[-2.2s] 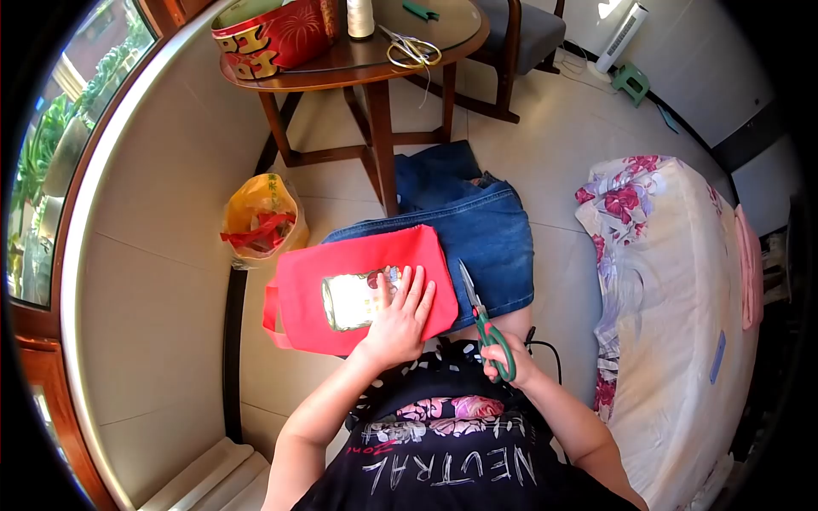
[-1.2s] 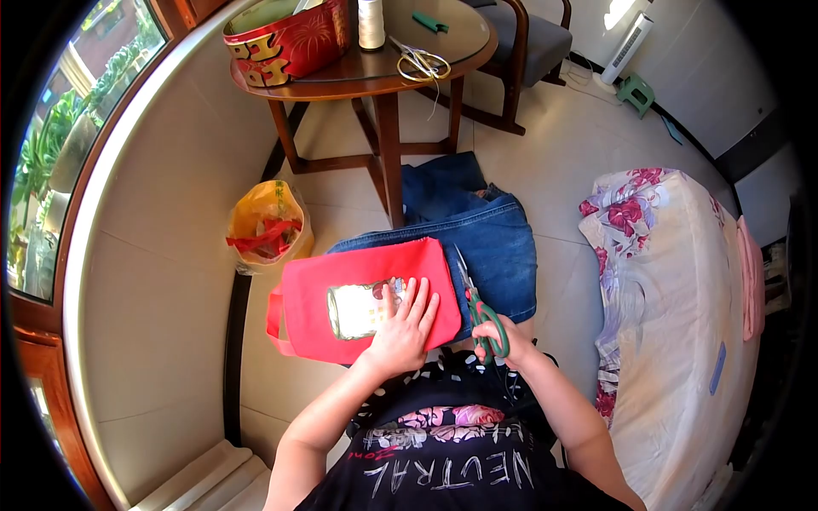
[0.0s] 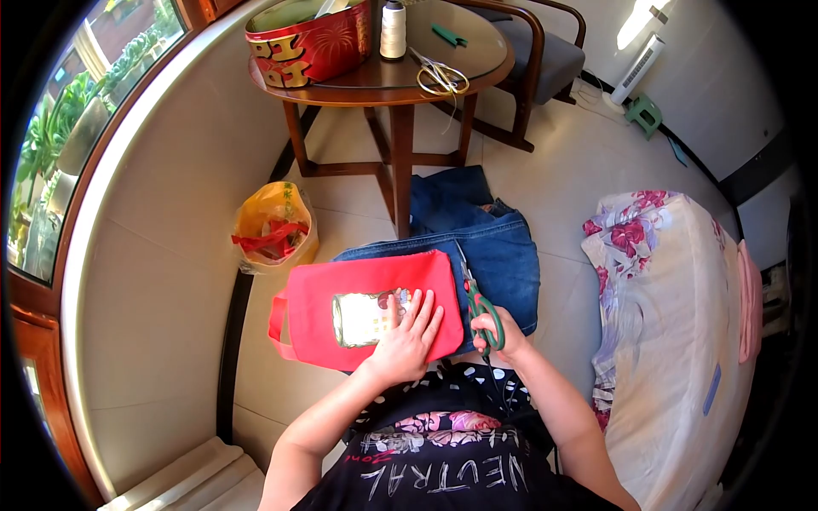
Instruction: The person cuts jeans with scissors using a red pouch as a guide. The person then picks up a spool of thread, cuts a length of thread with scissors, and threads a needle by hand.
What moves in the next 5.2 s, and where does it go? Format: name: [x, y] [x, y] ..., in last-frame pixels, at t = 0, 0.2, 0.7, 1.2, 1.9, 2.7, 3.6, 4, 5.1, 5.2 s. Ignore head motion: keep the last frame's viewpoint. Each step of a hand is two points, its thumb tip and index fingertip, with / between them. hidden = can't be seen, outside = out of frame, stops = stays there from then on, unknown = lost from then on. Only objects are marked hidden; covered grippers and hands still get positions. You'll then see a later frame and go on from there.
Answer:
green-handled scissors: [476, 296] [475, 295] [477, 297] [476, 291] [513, 383] [503, 380] stops
right hand: [474, 319]/[470, 321] [477, 320]/[470, 321] [477, 321]/[473, 319] [477, 310]/[476, 316] [520, 406]/[517, 409] [504, 400]/[502, 407] [505, 402]/[502, 408] [501, 404]/[498, 410] stops

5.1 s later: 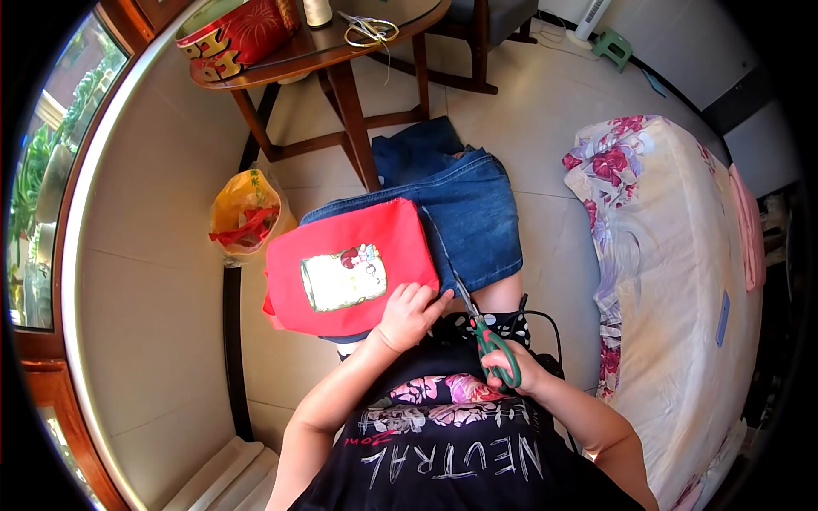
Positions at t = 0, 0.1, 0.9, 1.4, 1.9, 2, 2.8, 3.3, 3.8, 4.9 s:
green-handled scissors: [482, 328] [482, 326] [480, 318] [476, 310] [478, 309] [478, 309] [473, 302] [476, 305] [473, 302] [469, 294]
right hand: [484, 356]/[488, 361] [483, 353]/[486, 360] [481, 342]/[483, 350] [476, 338]/[476, 341] [481, 338]/[476, 337] [481, 337]/[476, 336] [476, 334]/[469, 328] [480, 335]/[470, 327] [475, 331]/[473, 333] [471, 326]/[470, 324]

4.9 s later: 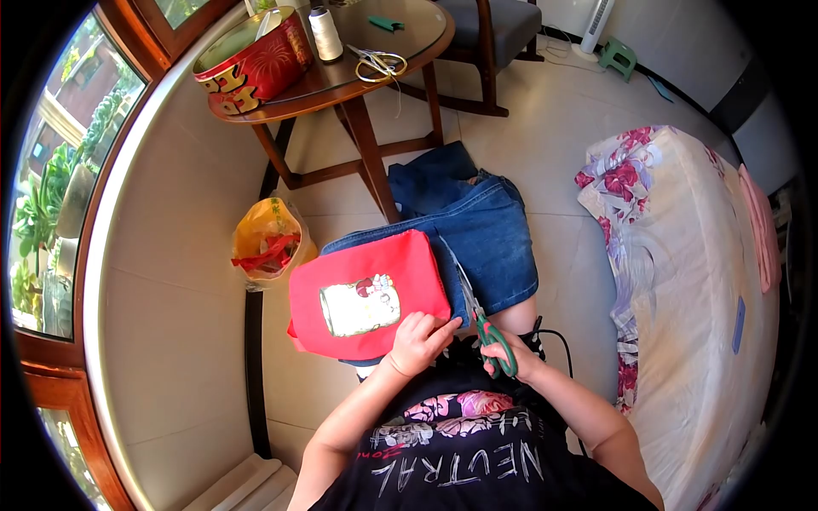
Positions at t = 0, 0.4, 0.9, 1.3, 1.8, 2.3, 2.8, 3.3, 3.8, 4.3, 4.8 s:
green-handled scissors: [482, 318] [479, 310] [480, 307] [479, 300] [479, 299] [478, 294] [476, 292] [476, 291] [475, 295] [476, 296] [468, 284]
blue jeans: [479, 234] [479, 234] [479, 234] [479, 234] [479, 234] [479, 234] [479, 234] [479, 234] [479, 234] [470, 223] [465, 219]
left hand: [446, 336]/[458, 320] [444, 333]/[458, 319] [443, 333]/[458, 319] [443, 333]/[457, 319] [443, 333]/[457, 319] [442, 333]/[456, 319] [443, 334]/[456, 319] [443, 336]/[455, 319] [433, 270]/[415, 229] [428, 246]/[435, 236] [426, 234]/[430, 221]
right hand: [484, 348]/[484, 346] [481, 337]/[481, 336] [483, 334]/[483, 334] [481, 326]/[478, 324] [482, 325]/[479, 324] [481, 319]/[481, 320] [479, 315]/[480, 317] [480, 314]/[482, 316] [477, 319]/[483, 321] [482, 322]/[482, 319] [473, 310]/[470, 305]

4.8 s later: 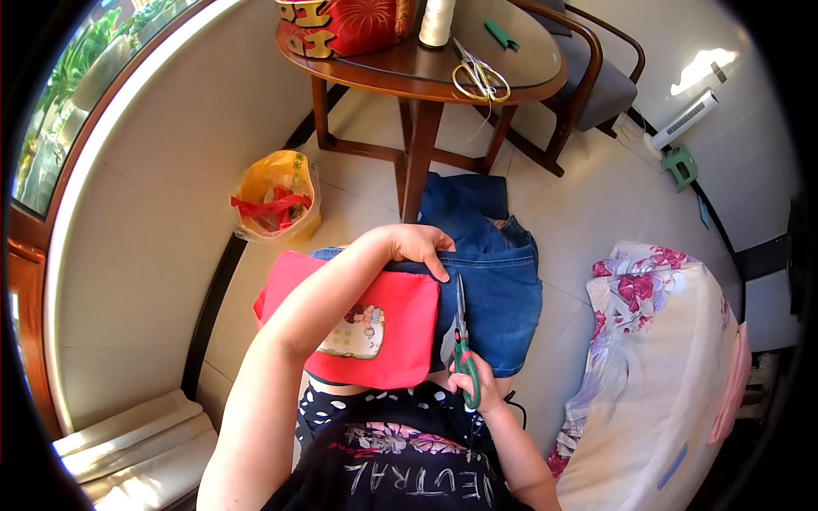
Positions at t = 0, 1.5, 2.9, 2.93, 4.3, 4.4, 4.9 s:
green-handled scissors: [463, 347] [459, 318] [466, 306] [467, 306] [464, 301] stops
blue jeans: [486, 275] [489, 266] [494, 266] [494, 266] [495, 260] stops
left hand: [445, 283]/[454, 268] [446, 271]/[446, 266] [451, 265]/[449, 266] stops
right hand: [456, 376]/[454, 367] [454, 348]/[451, 342] [466, 342]/[456, 328] [468, 342]/[457, 327] [460, 338]/[458, 330] stops

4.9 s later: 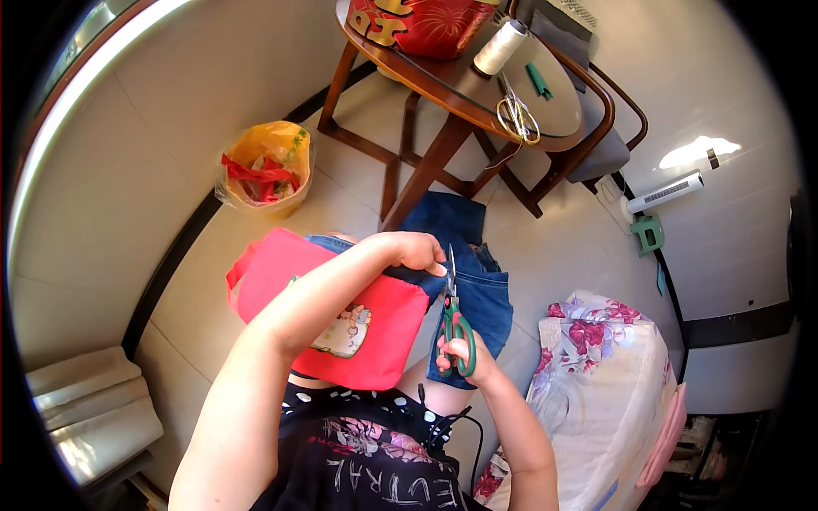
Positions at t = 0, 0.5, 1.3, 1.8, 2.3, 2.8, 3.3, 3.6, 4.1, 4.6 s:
green-handled scissors: [454, 313] [453, 314] [455, 311] [459, 309] [569, 138] [544, 112] stops
red fabric pouch: [343, 319] [343, 319] [342, 318] [342, 319] [335, 318] [328, 312] [331, 329] [336, 321] [334, 302] [383, 325]
blue jeans: [476, 281] [476, 281] [477, 282] [477, 279] [469, 276] [469, 276] [479, 277] [502, 257] stops
cut denim piece: hidden hidden hidden hidden [347, 254] [341, 247] [337, 251] [384, 270] [387, 263] [483, 342]
left hand: [445, 275]/[441, 274] [447, 274]/[442, 276] [446, 275]/[443, 275] [445, 273]/[439, 276] [433, 309]/[435, 276] [417, 304]/[438, 287] [420, 292]/[441, 251] [231, 300]/[211, 292] [261, 314]/[277, 296] [321, 355]/[316, 329]
right hand: [447, 343]/[441, 342] [446, 349]/[437, 338] [448, 340]/[443, 341] [455, 337]/[450, 337] [577, 159]/[589, 172] [557, 159]/[561, 152] [533, 305]/[534, 302] [422, 341]/[430, 322] [405, 334]/[405, 314] [467, 363]/[477, 354]

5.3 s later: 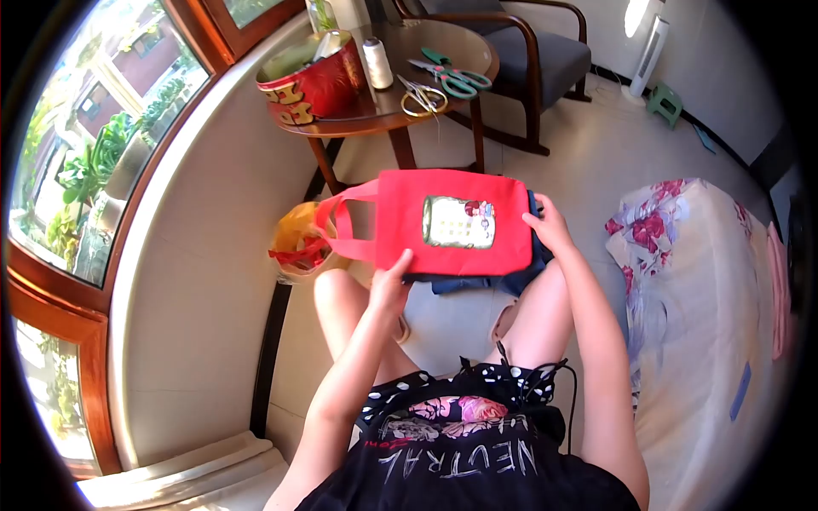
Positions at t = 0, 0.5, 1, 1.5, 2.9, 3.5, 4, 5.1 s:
red fabric pouch: [450, 222] [454, 259] stops
cut denim piece: [532, 249] [467, 286] [467, 286] [467, 286] [467, 286] [467, 286] [467, 286] hidden
large black thread spool: [308, 70] [308, 70] [308, 70] [308, 70] [490, 235] [537, 250] [538, 248] [440, 331]
left hand: [405, 257]/[403, 251] [343, 312]/[346, 302] unknown
right hand: [525, 219]/[535, 201] [561, 300]/[559, 287] unknown

